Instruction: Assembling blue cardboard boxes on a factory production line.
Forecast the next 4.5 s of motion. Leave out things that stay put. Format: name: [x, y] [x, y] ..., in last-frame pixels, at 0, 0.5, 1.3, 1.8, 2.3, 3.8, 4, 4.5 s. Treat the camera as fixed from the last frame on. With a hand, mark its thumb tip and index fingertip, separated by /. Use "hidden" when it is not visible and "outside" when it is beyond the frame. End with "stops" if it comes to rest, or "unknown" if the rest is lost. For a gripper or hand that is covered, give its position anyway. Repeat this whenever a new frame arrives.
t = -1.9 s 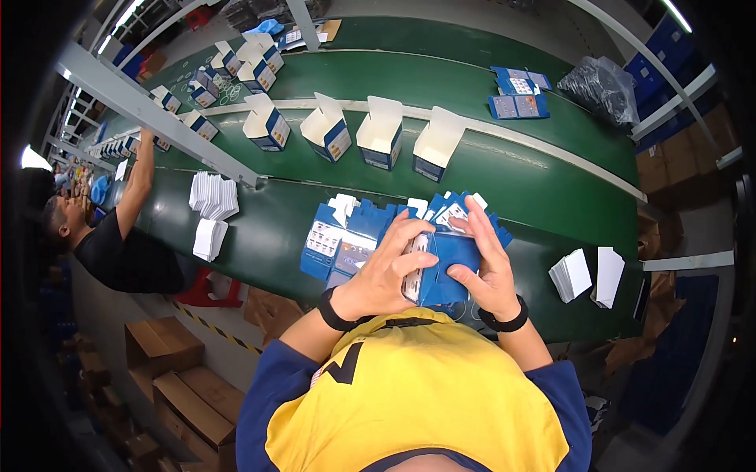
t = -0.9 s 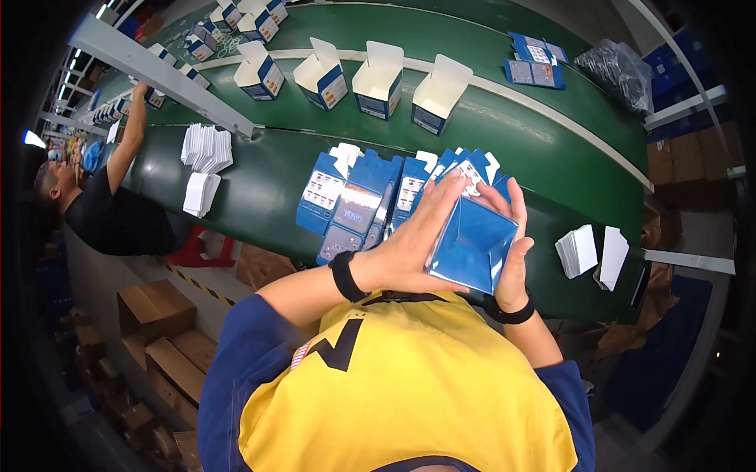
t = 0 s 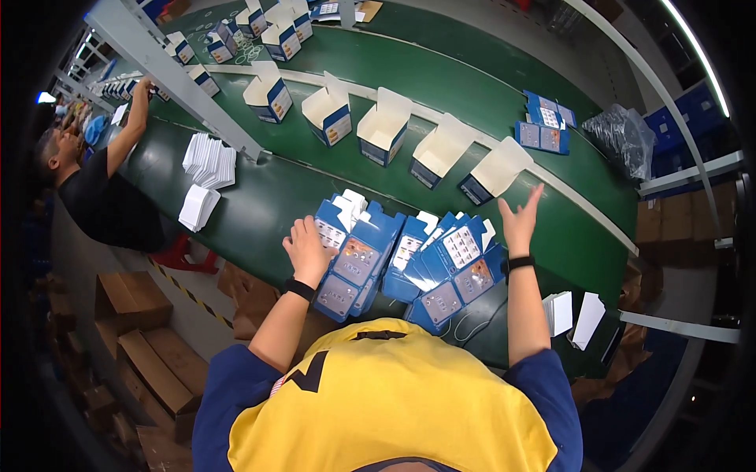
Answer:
blue cardboard box: [348, 257] [353, 275] [349, 271] [552, 325] [616, 378] [640, 391] [591, 349] [540, 183]
left hand: [333, 251]/[313, 219] [325, 242]/[318, 232] [350, 218]/[336, 202] [436, 329]/[447, 255] [445, 317]/[470, 278] [490, 350]/[496, 265] [483, 333]/[504, 259] [367, 263]/[342, 223]
right hand: [497, 204]/[536, 186] [386, 281]/[398, 260] [372, 295]/[374, 269] [463, 310]/[518, 231] [482, 307]/[507, 242] [551, 341]/[545, 255] [556, 289]/[532, 238] [514, 204]/[543, 178]

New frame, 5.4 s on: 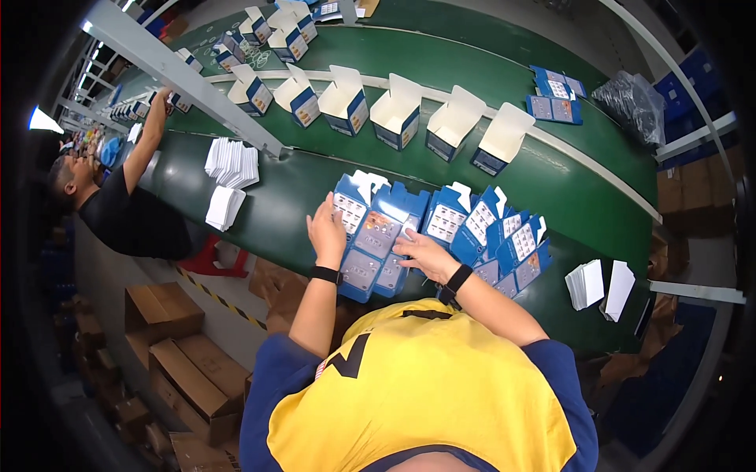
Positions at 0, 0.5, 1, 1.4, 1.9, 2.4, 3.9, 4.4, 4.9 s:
blue cardboard box: [367, 234] [371, 242] [384, 228] [416, 229] [463, 245] [517, 265] [519, 271] [544, 279] [537, 254]
left hand: [338, 216]/[327, 195] [356, 213]/[329, 204] [379, 189]/[345, 180] [387, 175]/[377, 178] [427, 202]/[438, 199] [470, 285]/[468, 199] [481, 296]/[499, 249] [501, 315]/[499, 217] [489, 279]/[502, 215]
right hand: [395, 245]/[405, 230] [386, 257]/[398, 234] [394, 254]/[405, 238] [407, 264]/[419, 212] [448, 302]/[476, 205] [505, 316]/[534, 199] [487, 264]/[496, 226] [547, 258]/[526, 217] [565, 218]/[525, 191]

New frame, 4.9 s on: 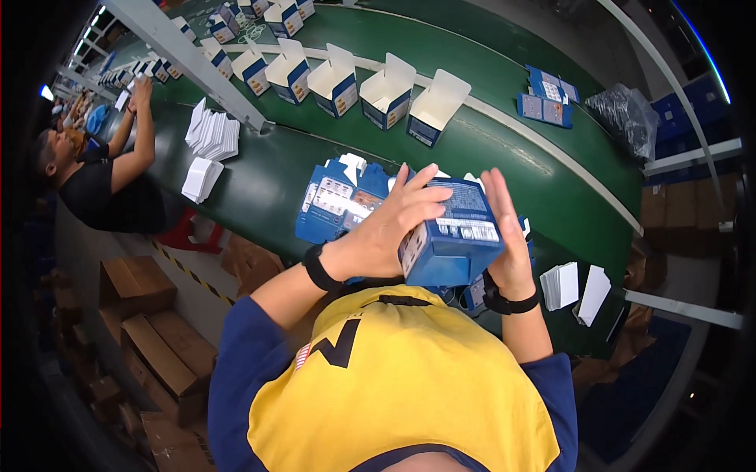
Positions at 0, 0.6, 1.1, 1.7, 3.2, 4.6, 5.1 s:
blue cardboard box: [452, 232] [472, 123] [517, 134] stops
blue cardboard box: [496, 255] [496, 255] [510, 261] [553, 289] [679, 357] [660, 314] [634, 302]
left hand: [434, 265]/[446, 196] [351, 225]/[321, 186] [471, 259]/[484, 230] [489, 227]/[473, 204] [519, 293]/[537, 235] [533, 313]/[560, 282] [522, 314]/[564, 269]
right hand: [522, 208]/[485, 177] [489, 144]/[520, 125] [503, 262]/[523, 271] [501, 274]/[511, 256] [556, 345]/[581, 254] [569, 295]/[579, 261] [533, 284]/[546, 246]

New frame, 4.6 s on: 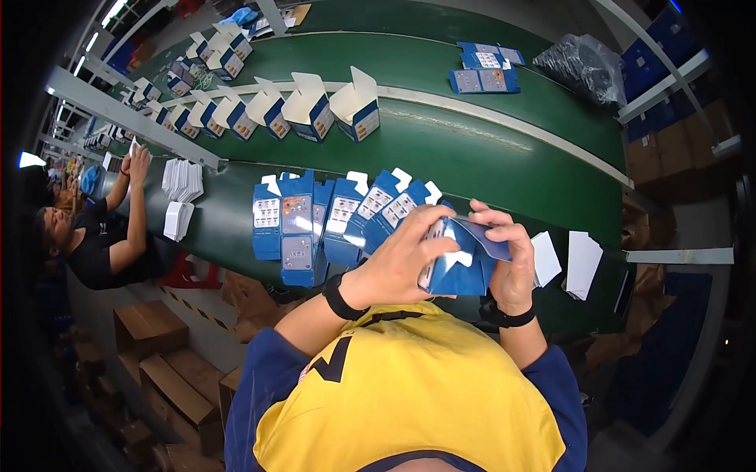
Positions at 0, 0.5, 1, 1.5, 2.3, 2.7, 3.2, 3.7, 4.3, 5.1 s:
blue cardboard box: [463, 255] [449, 253] [478, 253] [468, 141] [446, 126] stops
blue cardboard box: hidden hidden hidden [407, 233] [429, 201] [472, 219] [477, 224] [478, 235] [479, 243] [500, 252]
left hand: [451, 291]/[461, 248] [438, 294]/[459, 232] [481, 285]/[469, 204] [415, 221]/[412, 181] [410, 195]/[390, 172] [444, 277]/[440, 215] [430, 260]/[429, 197] [441, 273]/[453, 246] [446, 288]/[463, 234] [451, 303]/[461, 211]
right hand: [482, 263]/[487, 218] [445, 258]/[450, 212] [548, 239]/[507, 178] [474, 159]/[485, 132] [435, 256]/[446, 217] [449, 265]/[487, 191] [469, 278]/[481, 191] [476, 249]/[484, 199] [451, 258]/[459, 214] [473, 268]/[471, 209]

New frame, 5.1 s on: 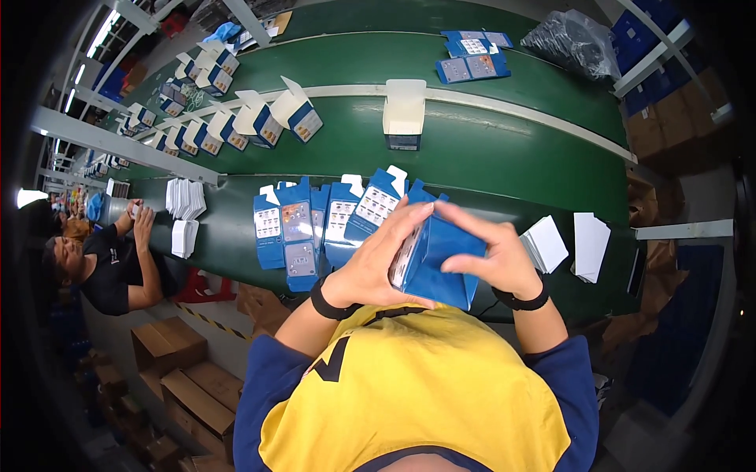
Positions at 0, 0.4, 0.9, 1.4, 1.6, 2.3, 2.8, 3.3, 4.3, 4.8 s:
blue cardboard box: [439, 260] [469, 246] [469, 123] [457, 128] stops
blue cardboard box: [382, 206] [382, 206] [404, 228] [423, 229] [427, 220] [475, 241] [487, 248] [486, 247] [502, 244] [499, 121]
left hand: [431, 307]/[430, 207] [460, 273]/[439, 189] [396, 219]/[382, 182] [401, 220]/[387, 202] [418, 207]/[397, 181] [452, 261]/[441, 195] [466, 273]/[477, 245] [471, 283]/[474, 232] [485, 275]/[485, 202] [393, 236]/[362, 202]
right hand: [448, 269]/[444, 203] [531, 249]/[493, 177] [461, 160]/[489, 119] [460, 218]/[451, 209] [443, 252]/[443, 223] [487, 278]/[502, 183] [503, 241]/[510, 188] [488, 255]/[495, 219] [529, 208]/[513, 177] [480, 150]/[524, 120]

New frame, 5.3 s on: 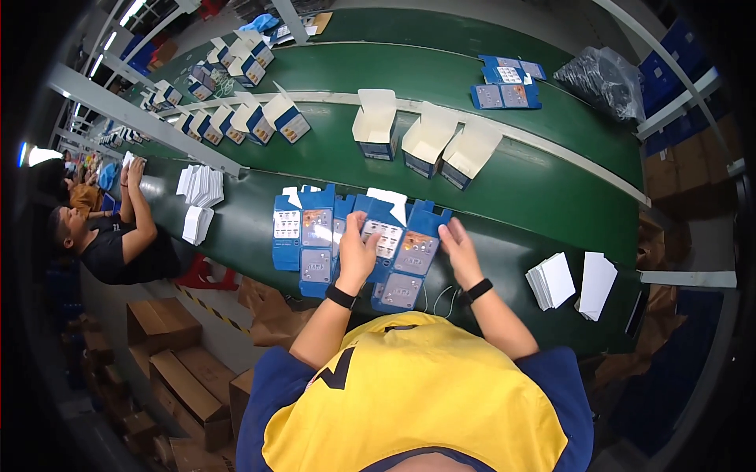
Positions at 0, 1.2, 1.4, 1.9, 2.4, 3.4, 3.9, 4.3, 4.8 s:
blue cardboard box: [399, 248] [458, 278] [464, 281] [459, 281] [457, 284] [505, 280] [511, 166] [505, 168] [505, 168]
blue cardboard box: hidden [407, 232] [407, 232] [407, 232] [407, 232] [407, 232] [435, 254] [451, 258] [481, 265]
left hand: [383, 236]/[363, 213] [428, 286]/[440, 229] [436, 293]/[450, 253] [446, 315]/[453, 271] [439, 317]/[457, 266] [480, 309]/[491, 237] [419, 257]/[401, 220] [437, 251]/[419, 226] [476, 249]/[462, 217]
right hand: [443, 227]/[454, 214] [468, 314]/[493, 226] [471, 274]/[495, 225] [469, 283]/[483, 248] [447, 285]/[461, 241] [543, 260]/[540, 215] [498, 190]/[535, 163] [500, 230]/[508, 222] [480, 297]/[509, 247]

